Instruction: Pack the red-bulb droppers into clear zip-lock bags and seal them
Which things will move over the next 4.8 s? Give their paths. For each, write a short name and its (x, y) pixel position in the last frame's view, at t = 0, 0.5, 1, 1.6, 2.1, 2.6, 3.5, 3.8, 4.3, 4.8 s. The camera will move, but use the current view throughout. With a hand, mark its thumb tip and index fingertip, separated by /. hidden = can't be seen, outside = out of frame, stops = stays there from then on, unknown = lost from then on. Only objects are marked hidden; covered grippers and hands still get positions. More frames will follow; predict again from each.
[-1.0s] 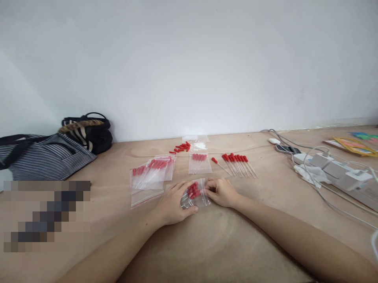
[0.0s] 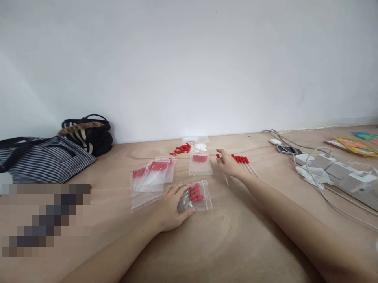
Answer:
clear zip-lock bag of droppers: (194, 197) (195, 196) (194, 196) (192, 197) (191, 199) (192, 199) (195, 198) (202, 196) stops
red-bulb dropper: (219, 174) (218, 185) (204, 200) (195, 201) hidden hidden hidden hidden hidden hidden

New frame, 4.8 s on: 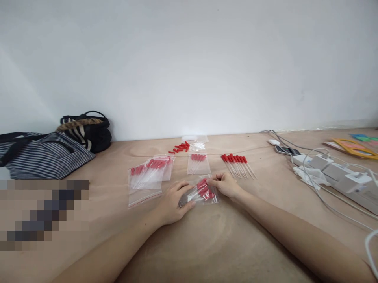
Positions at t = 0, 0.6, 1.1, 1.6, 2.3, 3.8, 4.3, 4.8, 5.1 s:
left hand: (193, 202)/(197, 187) (191, 202)/(196, 189) (190, 202)/(196, 188) (190, 202)/(196, 190) (188, 200)/(197, 189) (183, 194)/(195, 187) (183, 190)/(189, 182) (185, 192)/(192, 187) (183, 188)/(189, 181)
right hand: (204, 181)/(207, 186) (223, 174)/(229, 179) (207, 183)/(213, 192) (208, 184)/(218, 192) (217, 189)/(206, 183) (230, 180)/(217, 172) (216, 193)/(208, 193) (214, 204)/(210, 201) (215, 203)/(215, 200)

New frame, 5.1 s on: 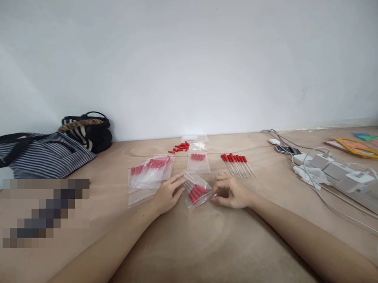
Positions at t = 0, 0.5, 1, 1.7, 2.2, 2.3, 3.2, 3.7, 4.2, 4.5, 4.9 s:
clear zip-lock bag of droppers: (196, 190) (195, 189) (196, 190) (198, 182) (198, 180) (198, 180) (201, 182) stops
left hand: (182, 188)/(189, 181) (188, 187)/(185, 174) (190, 191)/(191, 177) (203, 204)/(203, 191) (202, 194)/(206, 194) (200, 192)/(204, 194) (199, 201)/(201, 197) (196, 200)/(198, 196) (198, 195)/(200, 195) (197, 195)/(199, 196) (197, 197)/(199, 198)
right hand: (214, 202)/(214, 199) (203, 180)/(207, 188) (207, 182)/(207, 185) (213, 197)/(209, 187) (213, 187)/(204, 186) (212, 187)/(203, 186) (215, 201)/(208, 187) (210, 195)/(204, 190) (205, 188)/(202, 190) (201, 194)/(205, 191) (207, 192)/(203, 191)

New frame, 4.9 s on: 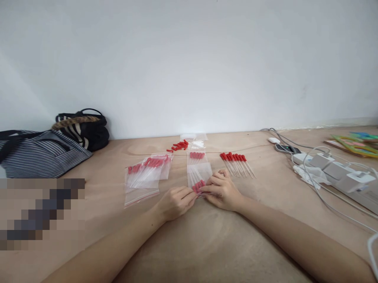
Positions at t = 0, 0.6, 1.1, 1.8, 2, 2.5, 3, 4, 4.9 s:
clear zip-lock bag of droppers: (200, 180) (199, 179) (200, 181) (200, 177) (200, 178) (195, 175) stops
left hand: (195, 197)/(197, 198) (196, 196)/(197, 198) (192, 203)/(194, 198) (189, 194)/(191, 194) (189, 195)/(189, 196) (192, 196)/(195, 198) (191, 196)/(193, 198) (196, 191)/(197, 187) (192, 191)/(195, 191)
right hand: (205, 192)/(201, 191) (210, 192)/(203, 190) (217, 193)/(211, 190) (214, 189)/(215, 192) (214, 187)/(216, 191) (205, 184)/(203, 181) (204, 183)/(201, 182) (204, 187)/(207, 190) (206, 187)/(210, 191)

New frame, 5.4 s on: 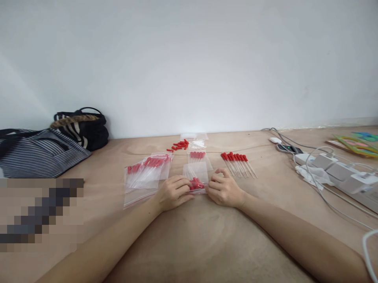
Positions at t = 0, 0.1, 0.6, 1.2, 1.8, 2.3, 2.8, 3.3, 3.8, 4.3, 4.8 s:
left hand: (195, 195)/(190, 194) (194, 197)/(190, 193) (193, 194)/(195, 197) (200, 197)/(201, 192) (196, 195)/(201, 192) (196, 191)/(201, 192) (195, 196)/(199, 195) (199, 191)/(203, 192) (203, 192)/(204, 193) (162, 174)/(162, 176) (187, 195)/(192, 193)

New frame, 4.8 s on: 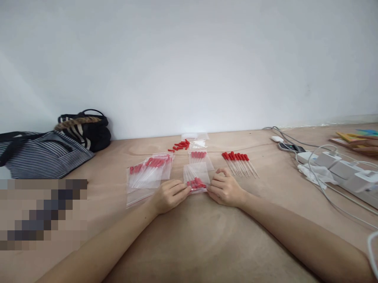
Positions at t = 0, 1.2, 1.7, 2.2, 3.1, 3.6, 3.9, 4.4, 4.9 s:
clear zip-lock bag of droppers: (196, 178) (194, 177) (195, 176) (195, 176) (196, 177) (192, 175) (197, 174) (207, 163) (207, 157)
left hand: (189, 194)/(194, 192) (193, 189)/(195, 190) (186, 187)/(190, 188) (190, 187)/(194, 189) (191, 190)/(196, 190) (187, 186)/(190, 187) (181, 179)/(187, 178) (179, 173)/(178, 165) (187, 186)/(191, 185)
right hand: (208, 188)/(212, 193) (207, 184)/(205, 187) (206, 183)/(205, 187) (205, 184)/(204, 187) (203, 186)/(202, 190) (208, 179)/(209, 184) (200, 189)/(199, 172) (209, 163)/(206, 164) (213, 157)/(213, 153)

